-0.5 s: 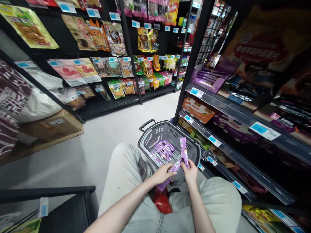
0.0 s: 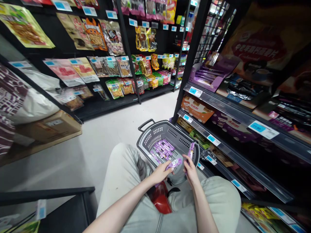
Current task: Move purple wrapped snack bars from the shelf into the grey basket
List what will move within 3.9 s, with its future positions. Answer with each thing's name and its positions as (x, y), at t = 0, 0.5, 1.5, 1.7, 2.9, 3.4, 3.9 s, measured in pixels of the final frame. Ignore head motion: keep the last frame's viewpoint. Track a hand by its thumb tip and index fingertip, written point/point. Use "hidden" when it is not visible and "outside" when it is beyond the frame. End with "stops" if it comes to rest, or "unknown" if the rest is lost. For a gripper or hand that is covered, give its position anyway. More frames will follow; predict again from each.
purple wrapped snack bar: (171, 168) (168, 171) (169, 163) (171, 161) (160, 153) (171, 157) (176, 163)
bunch of purple wrapped snack bars: hidden hidden (181, 153) (183, 153) (175, 159) (187, 154) (197, 155)
left hand: (173, 169)/(174, 168) (173, 170)/(172, 171) (170, 162)/(169, 166) (170, 162)/(170, 166) (145, 145)/(146, 148) (159, 151)/(158, 151) (165, 161)/(164, 162)

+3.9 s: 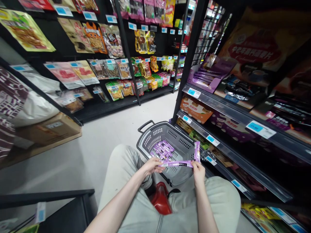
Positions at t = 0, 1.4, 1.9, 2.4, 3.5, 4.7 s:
purple wrapped snack bar: (176, 164) (172, 161) (160, 166) hidden (157, 155) (169, 157)
bunch of purple wrapped snack bars: (197, 155) (188, 157) (172, 169) (150, 154) (158, 161) (168, 157)
left hand: (164, 162)/(164, 162) (161, 154)/(161, 155) (169, 169)/(173, 164) (153, 152)/(149, 147) (160, 156)/(161, 151) (156, 149)/(163, 151)
right hand: (192, 162)/(191, 166) (185, 163)/(186, 167) (172, 166)/(172, 168) unknown

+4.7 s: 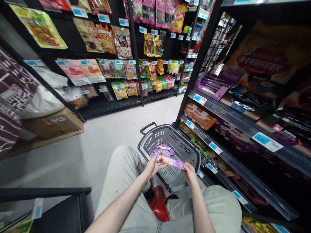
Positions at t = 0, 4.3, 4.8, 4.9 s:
purple wrapped snack bar: (171, 162) (169, 173) (171, 180) (176, 179)
bunch of purple wrapped snack bars: (169, 162) (163, 176) stops
left hand: (158, 153)/(165, 155) (171, 169)/(175, 169) (171, 176)/(170, 170) (170, 175)/(169, 170)
right hand: (183, 163)/(182, 165) (163, 175)/(165, 168) (169, 176)/(170, 172) (172, 175)/(173, 172)

